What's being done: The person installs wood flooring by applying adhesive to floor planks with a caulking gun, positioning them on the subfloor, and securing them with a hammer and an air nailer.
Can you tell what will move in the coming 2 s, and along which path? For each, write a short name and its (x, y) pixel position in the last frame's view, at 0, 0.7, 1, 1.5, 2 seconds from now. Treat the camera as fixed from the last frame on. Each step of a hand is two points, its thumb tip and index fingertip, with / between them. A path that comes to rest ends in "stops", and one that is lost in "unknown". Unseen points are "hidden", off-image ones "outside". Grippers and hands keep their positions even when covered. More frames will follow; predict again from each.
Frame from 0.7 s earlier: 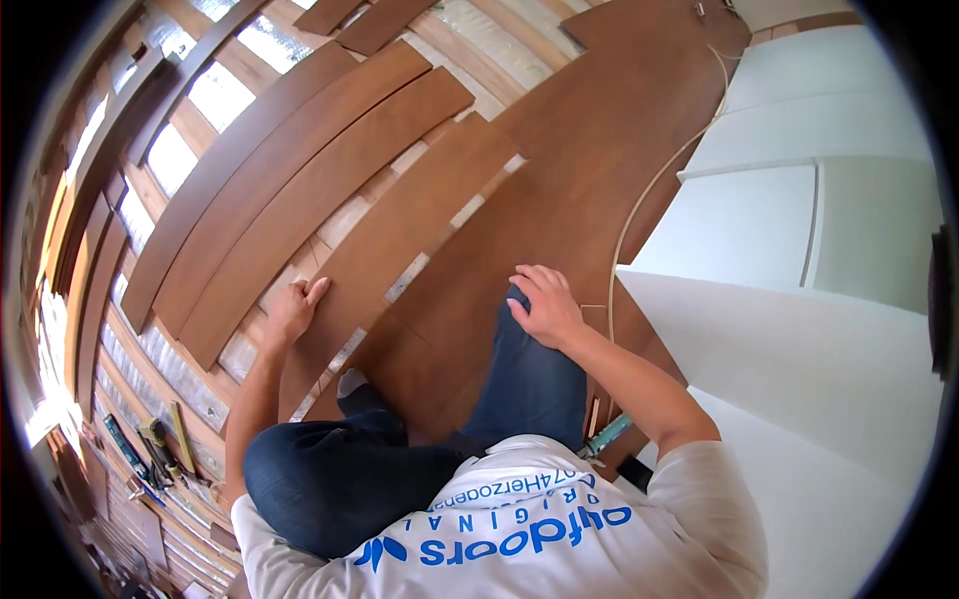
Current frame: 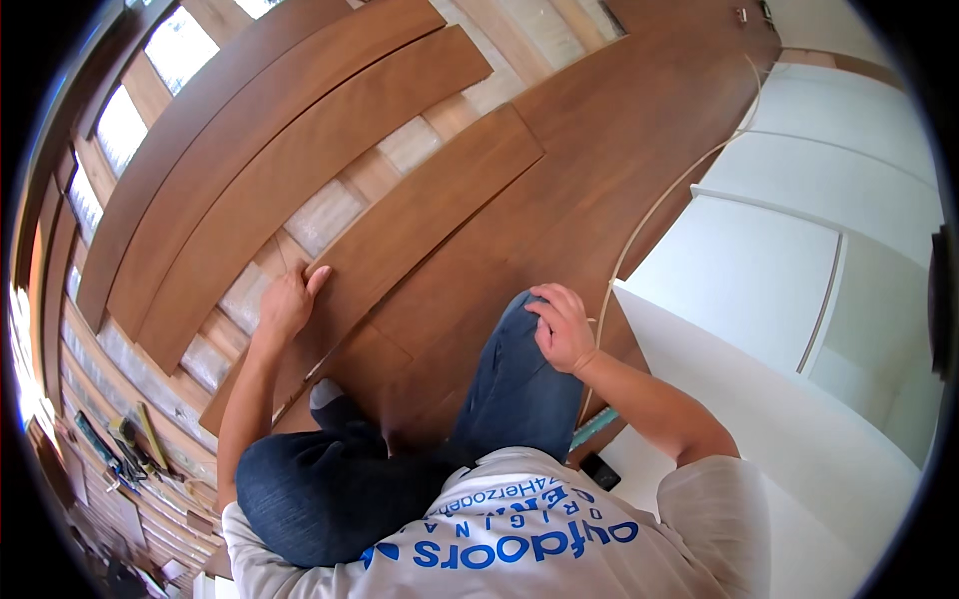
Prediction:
brown wooden floor plank: (382, 247) (342, 284) (364, 255) (358, 266) (313, 320)
left hand: (325, 269)/(303, 279) (212, 405)/(202, 406) (231, 414)/(228, 415) (240, 418)/(240, 418) (247, 415)/(241, 419)
right hand: (544, 321)/(534, 308) (540, 322)/(528, 310) (539, 322)/(528, 310) (529, 319)/(518, 307) (364, 143)/(375, 159)

